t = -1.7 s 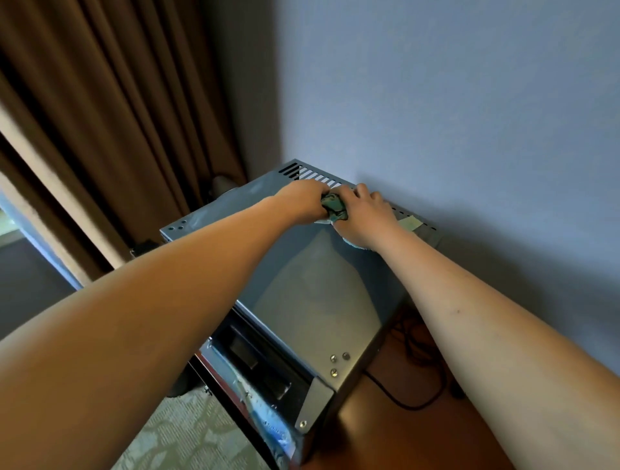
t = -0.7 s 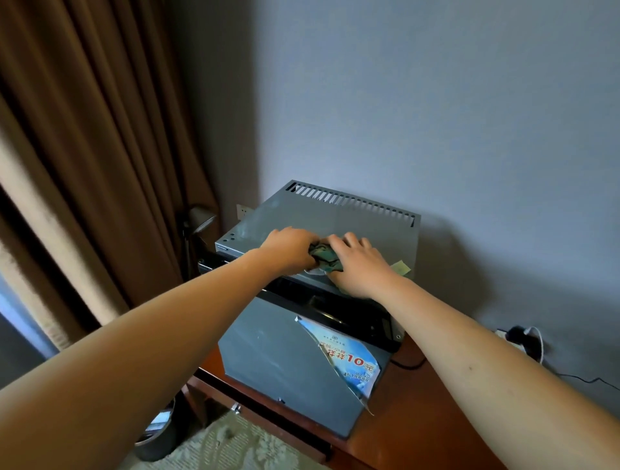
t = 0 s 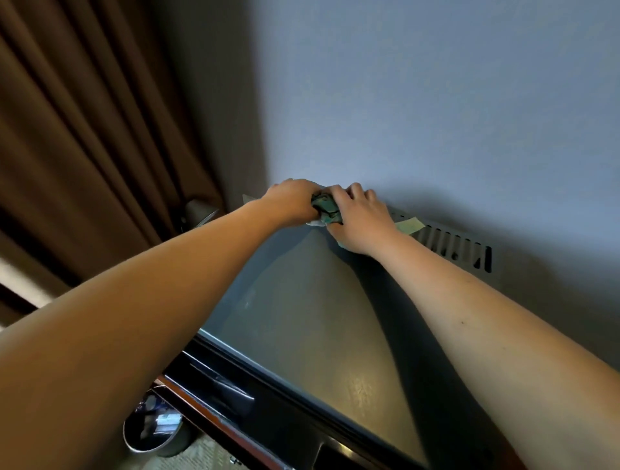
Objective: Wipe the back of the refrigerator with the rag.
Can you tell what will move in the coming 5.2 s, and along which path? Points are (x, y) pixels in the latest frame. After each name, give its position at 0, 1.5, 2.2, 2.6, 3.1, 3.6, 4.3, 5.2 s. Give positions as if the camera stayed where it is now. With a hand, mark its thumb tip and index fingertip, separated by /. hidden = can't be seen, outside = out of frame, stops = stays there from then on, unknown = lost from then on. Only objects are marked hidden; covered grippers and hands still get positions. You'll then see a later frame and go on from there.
blue-green rag: (327, 207) (262, 256) (267, 205) (204, 263) (135, 381) outside outside outside
left hand: (317, 216)/(325, 210) (244, 260)/(235, 261) (251, 217)/(253, 213) (183, 275)/(190, 265) (100, 395)/(117, 367) outside outside outside
right hand: (329, 221)/(332, 191) (262, 268)/(258, 235) (274, 216)/(267, 192) (213, 278)/(200, 245) (139, 406)/(122, 349) outside outside outside

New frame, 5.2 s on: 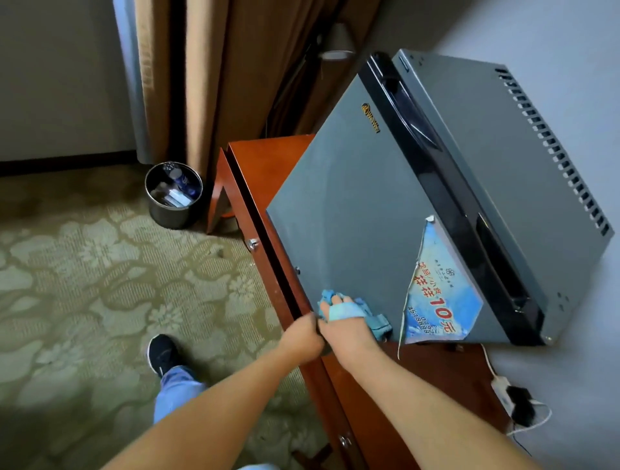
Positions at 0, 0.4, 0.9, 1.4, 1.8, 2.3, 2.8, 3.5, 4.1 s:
blue-green rag: (356, 312) (343, 141) (341, 282) (347, 97) (334, 255) (309, 187) (316, 260) (293, 212) (331, 297)
left hand: (323, 336)/(325, 332) (309, 170)/(299, 162) (307, 304)/(311, 299) (313, 129)/(301, 129) (298, 278)/(302, 271) (274, 211)/(276, 208) (287, 278)/(291, 285) (265, 232)/(269, 236) (306, 313)/(306, 316)
right hand: (326, 319)/(324, 305) (325, 173)/(307, 150) (318, 292)/(307, 282) (325, 138)/(309, 114) (311, 268)/(302, 258) (287, 210)/(278, 197) (293, 276)/(290, 268) (277, 237)/(268, 225) (313, 319)/(302, 301)

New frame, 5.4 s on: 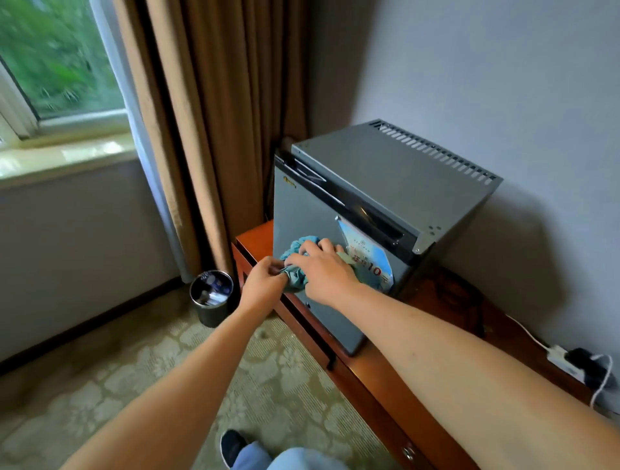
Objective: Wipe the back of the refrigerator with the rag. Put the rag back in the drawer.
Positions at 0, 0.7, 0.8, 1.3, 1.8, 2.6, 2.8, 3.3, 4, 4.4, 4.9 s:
blue-green rag: (302, 260) (328, 253) (337, 262) (379, 340) (437, 397) outside outside outside outside outside outside
wooden drawer with metal knob: (409, 450) (409, 450) (409, 450) (409, 450) (409, 450) (409, 450) (409, 450) (409, 450) (408, 457) outside outside
left hand: (283, 279)/(288, 269) (301, 216)/(307, 211) (310, 221)/(317, 218) (355, 304)/(374, 275) (433, 424)/(459, 338) outside/(425, 468) outside/(410, 463) (400, 454)/(401, 446) (401, 459)/(400, 464) outside outside
right hand: (308, 282)/(286, 261) (319, 241)/(312, 206) (326, 247)/(323, 212) (369, 307)/(383, 276) (432, 354)/(450, 348) (429, 431)/(413, 454) (410, 451)/(402, 469) (407, 469)/(416, 464) outside outside outside

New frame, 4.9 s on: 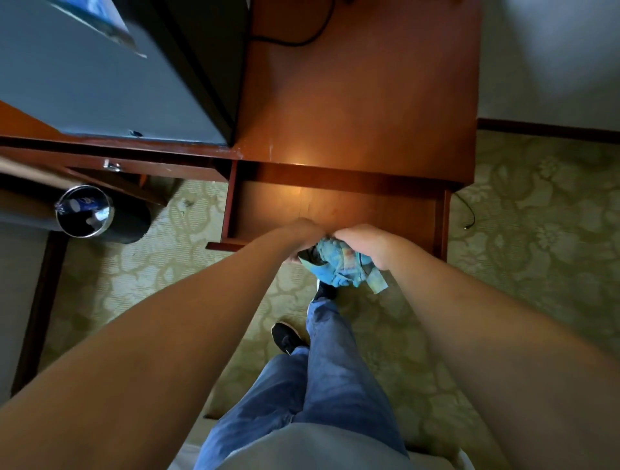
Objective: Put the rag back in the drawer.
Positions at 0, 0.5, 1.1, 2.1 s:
blue-green rag: (339, 264) (332, 204) (340, 200) hidden
wooden drawer with metal knob: (337, 215) (337, 215) (337, 215) (345, 169)
left hand: (324, 239)/(324, 247) (313, 216)/(313, 208) (327, 224)/(329, 200) (327, 196)/(331, 200)
right hand: (336, 236)/(338, 247) (352, 217)/(341, 200) (344, 233)/(345, 205) (353, 202)/(352, 189)

